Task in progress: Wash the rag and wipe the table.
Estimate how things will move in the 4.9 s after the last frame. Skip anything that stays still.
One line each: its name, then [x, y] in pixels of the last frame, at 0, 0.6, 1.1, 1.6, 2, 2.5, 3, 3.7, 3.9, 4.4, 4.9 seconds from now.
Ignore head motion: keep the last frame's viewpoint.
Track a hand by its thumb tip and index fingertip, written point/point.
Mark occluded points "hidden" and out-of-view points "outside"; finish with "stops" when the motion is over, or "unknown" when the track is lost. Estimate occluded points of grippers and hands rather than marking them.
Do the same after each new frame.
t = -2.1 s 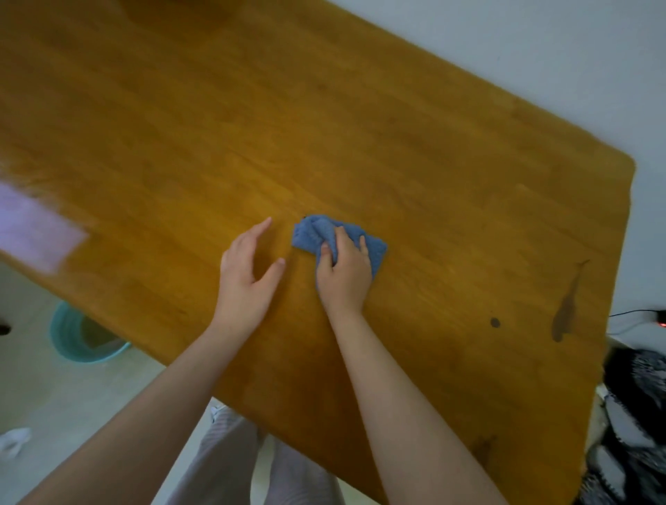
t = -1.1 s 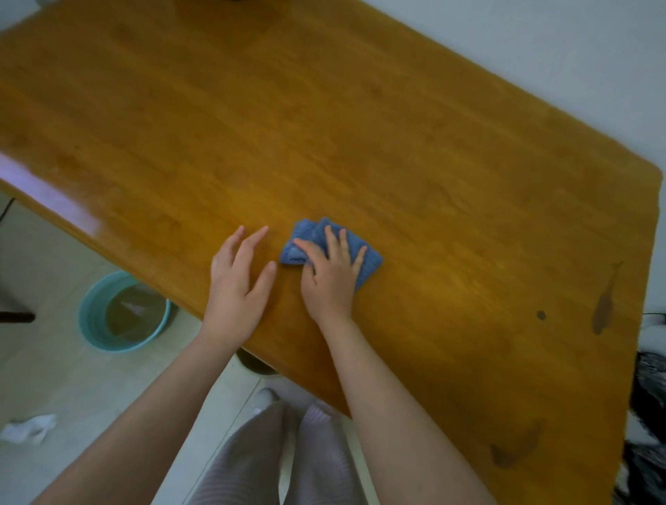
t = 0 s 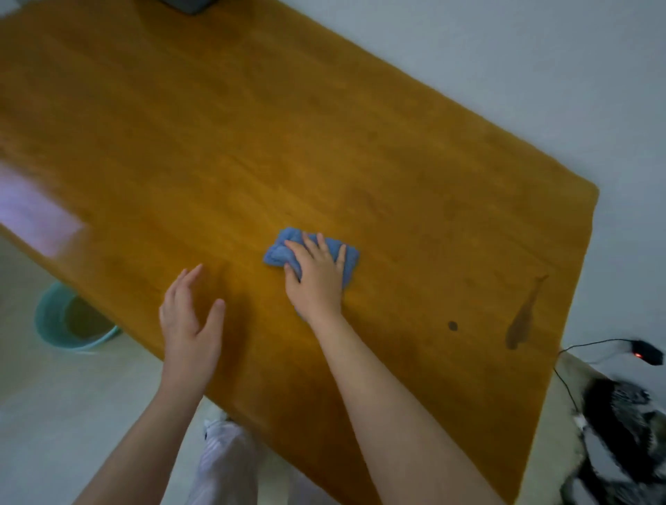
blue rag: [311, 258] [289, 304] [319, 314] [281, 301] [294, 312] [292, 299] [290, 317] [332, 316] [337, 312] [326, 359] [334, 393]
left hand: [216, 296]/[200, 264] [252, 325]/[255, 313] [287, 327]/[285, 324] [239, 274]/[265, 246] [252, 324]/[281, 249] [263, 307]/[257, 248] [252, 288]/[254, 277] [292, 336]/[307, 316] [285, 318]/[313, 300] [297, 339]/[312, 306] [316, 376]/[315, 334]
right hand: [288, 264]/[289, 242] [298, 283]/[283, 277] [361, 299]/[339, 272] [369, 339]/[356, 319] [319, 292]/[317, 264] [324, 285]/[378, 238] [319, 294]/[326, 302] [334, 343]/[351, 352] [289, 310]/[307, 278] [266, 364]/[285, 320] [273, 412]/[283, 362]

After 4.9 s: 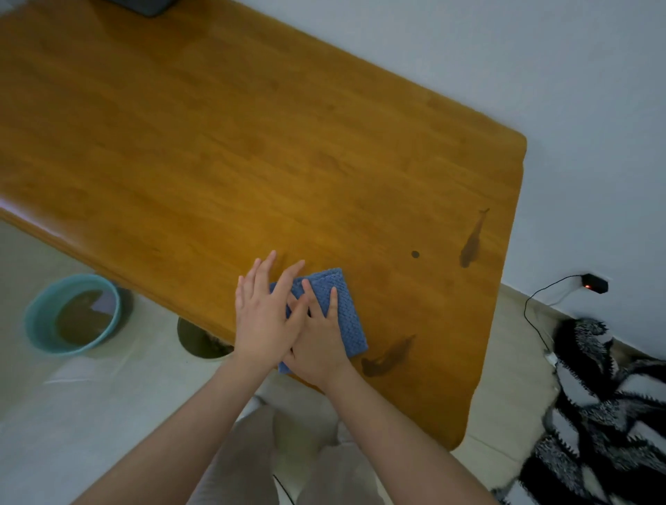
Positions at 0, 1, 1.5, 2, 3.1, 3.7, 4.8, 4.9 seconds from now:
blue rag: [321, 314] [394, 361] [413, 341] [414, 289] [425, 277] [478, 201] [489, 138] [482, 140]
left hand: [302, 292]/[297, 260] [326, 375]/[298, 346] [359, 335]/[330, 311] [361, 308]/[334, 286] [377, 252]/[344, 238] [408, 247]/[374, 236] [422, 233]/[387, 220] [420, 231]/[386, 219]
right hand: [270, 335]/[274, 295] [368, 395]/[350, 359] [387, 374]/[369, 339] [387, 308]/[378, 277] [423, 294]/[395, 288] [471, 215]/[451, 199] [497, 135]/[481, 129] [486, 140]/[471, 132]

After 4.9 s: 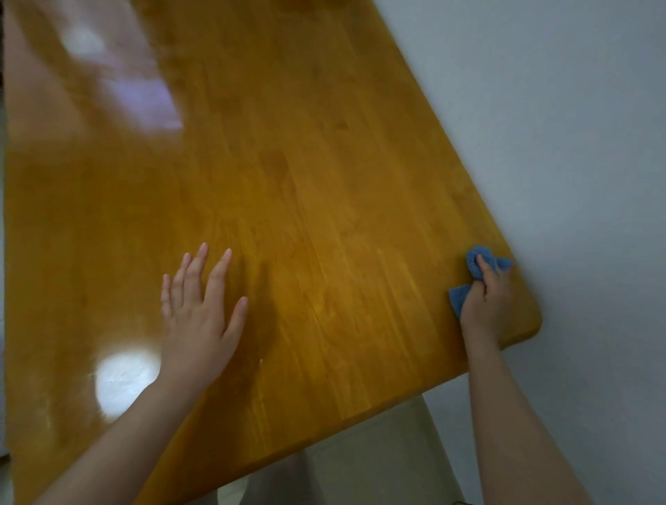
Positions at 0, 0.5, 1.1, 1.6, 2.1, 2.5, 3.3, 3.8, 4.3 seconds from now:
blue rag: [479, 279] [232, 334] [494, 281] [504, 284] [335, 335] [296, 321] [222, 345] [167, 368] [299, 297]
left hand: [242, 297]/[226, 253] [218, 292]/[197, 251] [328, 291]/[320, 245] [329, 304]/[324, 261] [298, 287]/[287, 244] [183, 302]/[164, 258] [79, 345]/[78, 300] outside/[11, 309] [22, 327]/[44, 282]
right hand: [481, 281]/[476, 260] [241, 342]/[220, 315] [496, 291]/[490, 270] [498, 294]/[503, 273] [321, 357]/[319, 319] [301, 329]/[296, 295] [209, 365]/[212, 326] [163, 388]/[162, 346] [278, 300]/[304, 279]

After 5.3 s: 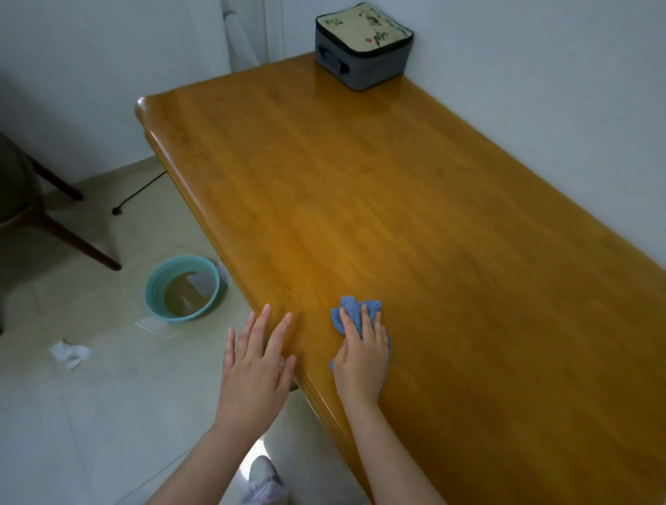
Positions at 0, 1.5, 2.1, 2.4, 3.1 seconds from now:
blue rag: [357, 324] [145, 265] [169, 284] [189, 290] [185, 291]
left hand: [291, 355]/[285, 321] [133, 268]/[138, 272] [160, 282]/[161, 281] [178, 288]/[176, 288] [172, 291]/[171, 290]
right hand: [344, 342]/[343, 311] [142, 254]/[147, 260] [174, 280]/[173, 284] [196, 288]/[201, 289] [186, 293]/[195, 282]

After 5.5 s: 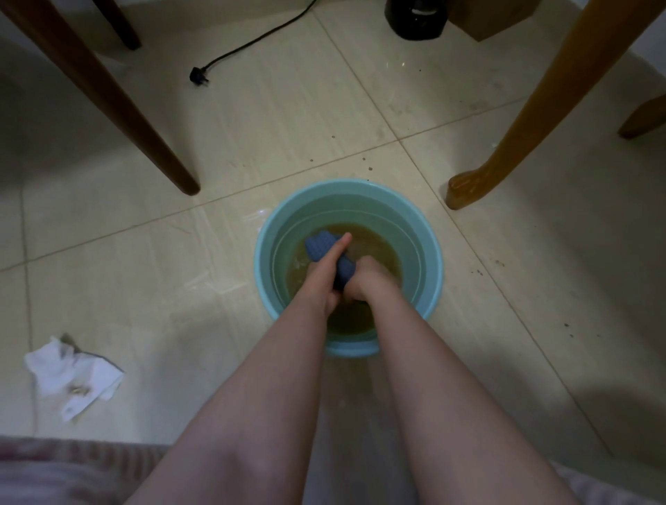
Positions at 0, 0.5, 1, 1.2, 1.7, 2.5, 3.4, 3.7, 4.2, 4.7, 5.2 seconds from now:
blue rag: [332, 259] [339, 238] [346, 256] [342, 255] [348, 262] [337, 271] [335, 261] [330, 252] [342, 252] [343, 263] [328, 256]
right hand: [346, 293]/[352, 281] [358, 263]/[350, 271] [346, 247]/[349, 254] [362, 249]/[380, 227] [344, 274]/[354, 246] [325, 253]/[328, 262] [341, 284]/[349, 287] [344, 277]/[338, 285] [337, 262]/[340, 257] [364, 260]/[382, 252] [332, 274]/[336, 250]

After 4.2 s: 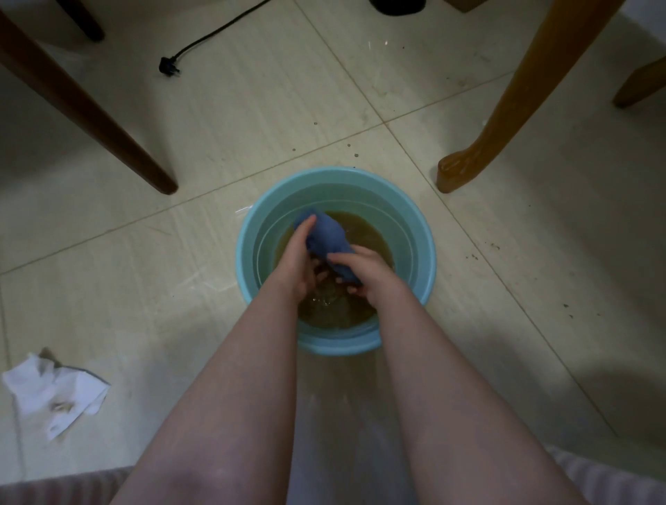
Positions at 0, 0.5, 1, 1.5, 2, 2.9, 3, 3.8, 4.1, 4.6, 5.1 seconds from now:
blue rag: [330, 245] [332, 256] [316, 250] [325, 272] [336, 287] [352, 254] [345, 259] [355, 256] [356, 258] [354, 248] [355, 259]
left hand: [318, 222]/[331, 236] [325, 249]/[296, 220] [304, 267]/[292, 251] [322, 242]/[320, 266] [354, 297]/[354, 289] [359, 262]/[353, 271] [359, 279]/[359, 268] [344, 258]/[345, 259] [351, 283]/[348, 267] [367, 268]/[361, 280] [355, 267]/[356, 273]
right hand: [325, 256]/[328, 250] [353, 252]/[372, 242] [321, 269]/[324, 243] [328, 263]/[324, 267] [315, 239]/[324, 248] [367, 223]/[373, 229] [372, 220]/[376, 231] [373, 236]/[380, 236] [384, 249]/[388, 246] [372, 206]/[358, 209] [361, 220]/[363, 225]

